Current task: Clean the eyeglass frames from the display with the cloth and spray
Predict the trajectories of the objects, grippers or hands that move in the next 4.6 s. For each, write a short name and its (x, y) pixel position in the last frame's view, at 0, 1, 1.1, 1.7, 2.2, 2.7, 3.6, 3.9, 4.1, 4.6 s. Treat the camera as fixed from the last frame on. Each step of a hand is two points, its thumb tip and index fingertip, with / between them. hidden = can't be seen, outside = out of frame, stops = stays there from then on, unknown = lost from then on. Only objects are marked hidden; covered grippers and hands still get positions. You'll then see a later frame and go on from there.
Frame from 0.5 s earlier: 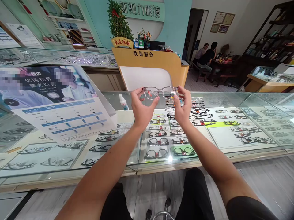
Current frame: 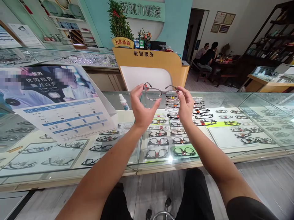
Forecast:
translucent gray eyeglasses: (163, 94) (164, 95) (163, 95) (163, 97) (162, 101) (163, 97) (182, 116) (183, 117) (180, 116) (180, 116)
left hand: (161, 101)/(143, 88) (162, 101)/(148, 89) (162, 101)/(148, 88) (164, 104)/(155, 88) (163, 104)/(153, 87) (165, 104)/(165, 102) (178, 121)/(177, 122) (178, 121)/(177, 122) (176, 119)/(176, 118) (167, 112)/(168, 114)
right hand: (179, 92)/(176, 87) (180, 92)/(173, 91) (180, 94)/(174, 92) (166, 100)/(165, 101) (163, 102)/(163, 104) (164, 100)/(163, 100) (194, 85)/(190, 96) (190, 87)/(187, 96) (180, 101)/(179, 106) (177, 112)/(178, 116)

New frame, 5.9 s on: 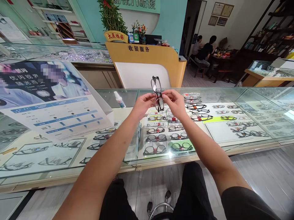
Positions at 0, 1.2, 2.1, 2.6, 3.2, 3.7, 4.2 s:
black eyeglasses with orange accents: (158, 94) (164, 98) (162, 95) (173, 87) (175, 87) (172, 90) (167, 92)
left hand: (159, 99)/(157, 97) (143, 94)/(143, 92) (160, 96)/(156, 98) (156, 97)/(152, 100) (125, 95)/(110, 86) (128, 103)/(116, 96) unknown
right hand: (162, 95)/(161, 95) (167, 99)/(170, 101) (164, 96)/(167, 98) (174, 86)/(175, 89) (178, 84)/(176, 87) (173, 89)/(173, 92) (167, 93)/(170, 96)

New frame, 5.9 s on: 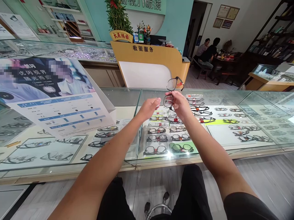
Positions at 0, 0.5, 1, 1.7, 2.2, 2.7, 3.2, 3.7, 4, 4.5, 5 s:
black eyeglasses with orange accents: (171, 92) (170, 93) (169, 93) (169, 94) (168, 94) (169, 94) (168, 94) (168, 94) (168, 94) (166, 96) (162, 100)
small white spray bottle: (155, 104) (132, 94) (125, 97) stops
cream cleaning cloth: (146, 111) (146, 111) (146, 111) (149, 110) (148, 109) (146, 108) (147, 109) (145, 107) (149, 98) (148, 98) (153, 104)
left hand: (161, 98)/(156, 109) (137, 95)/(133, 93) (131, 98)/(126, 92) (151, 111)/(149, 110) (149, 112)/(148, 110) (142, 105)/(144, 101) (146, 108)/(143, 107) (143, 106)/(142, 105) (144, 93)/(142, 93) (149, 91)/(145, 90) (158, 94)/(152, 91)
right hand: (171, 91)/(171, 94) (170, 92)/(170, 95) (170, 92)/(170, 96) (169, 93)/(170, 96) (168, 93)/(170, 97) (169, 93)/(171, 96) (168, 93)/(170, 97) (168, 93)/(170, 97) (168, 93)/(170, 97) (166, 96)/(168, 99) (162, 100)/(165, 103)

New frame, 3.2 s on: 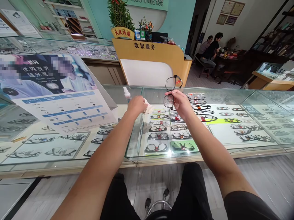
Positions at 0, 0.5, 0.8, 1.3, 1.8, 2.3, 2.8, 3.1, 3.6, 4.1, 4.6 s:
black eyeglasses with orange accents: (170, 92) (170, 92) (170, 92) (168, 94) (164, 97) (171, 92) (170, 92) (169, 93) (170, 92) (173, 90) (167, 96)
cream cleaning cloth: (148, 107) (147, 105) (151, 96) (150, 95) (155, 101) (160, 97) (158, 96) (157, 96) (157, 97) (157, 97) (154, 96)
left hand: (148, 106)/(145, 105) (144, 104)/(143, 103) (146, 91)/(144, 91) (151, 89)/(147, 88) (160, 92)/(154, 89) (158, 89)/(161, 102) (163, 96)/(161, 95) (160, 92)/(158, 92) (159, 93)/(157, 93) (161, 96)/(156, 93) (159, 94)/(155, 93)
right hand: (170, 91)/(172, 95) (170, 91)/(172, 95) (170, 91)/(172, 95) (168, 93)/(170, 97) (164, 97)/(167, 101) (170, 91)/(172, 95) (170, 91)/(172, 95) (169, 92)/(172, 96) (170, 92)/(172, 95) (174, 89)/(173, 92) (166, 96)/(168, 98)

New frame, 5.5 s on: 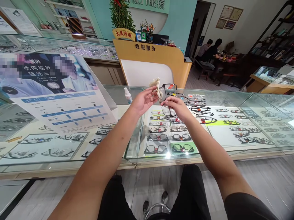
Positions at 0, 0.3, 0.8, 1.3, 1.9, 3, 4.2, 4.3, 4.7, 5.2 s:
cream cleaning cloth: (158, 89) (158, 91) (159, 91) (158, 93) (159, 95) (156, 93) (156, 94) (158, 93) (154, 94) (150, 99)
left hand: (155, 90)/(156, 88) (161, 96)/(158, 90) (163, 96)/(162, 94) (164, 97)/(163, 97) (164, 97)/(162, 96) (157, 86)/(159, 91) (161, 88)/(161, 93) (165, 94)/(162, 92) (155, 84)/(158, 93) (152, 89)/(155, 96)
right hand: (164, 102)/(165, 104) (163, 102)/(164, 105) (163, 102)/(164, 105) (164, 100)/(163, 104) (163, 101)/(162, 104) (164, 100)/(164, 104) (163, 100)/(164, 103) (164, 100)/(164, 103) (158, 104)/(162, 108) (166, 102)/(163, 103)

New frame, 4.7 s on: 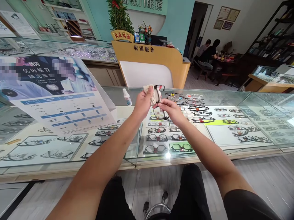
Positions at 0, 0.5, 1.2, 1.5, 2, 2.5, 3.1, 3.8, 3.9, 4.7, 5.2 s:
black eyeglasses with orange accents: (159, 103) (164, 98) (157, 107) (157, 108) (156, 108) (161, 96) (165, 97) (165, 97) (165, 97) (162, 100) (176, 87)
cream cleaning cloth: (152, 94) (148, 99) (147, 111) (147, 112) (147, 114) (154, 103) (160, 102) (161, 103) (160, 102) (157, 104) (156, 99)
left hand: (153, 84)/(157, 94) (150, 89)/(153, 96) (154, 105)/(153, 113) (155, 106)/(151, 114) (154, 109)/(149, 114) (160, 103)/(159, 105) (168, 102)/(166, 99) (169, 106)/(167, 102) (168, 103)/(166, 101) (166, 104)/(163, 108) (154, 94)/(159, 94)
right hand: (156, 104)/(160, 108) (164, 102)/(162, 103) (164, 109)/(158, 112) (165, 111)/(158, 114) (165, 111)/(157, 114) (166, 98)/(165, 99) (165, 97)/(166, 101) (166, 97)/(166, 100) (165, 97)/(166, 100) (165, 101)/(161, 100) (176, 90)/(173, 90)

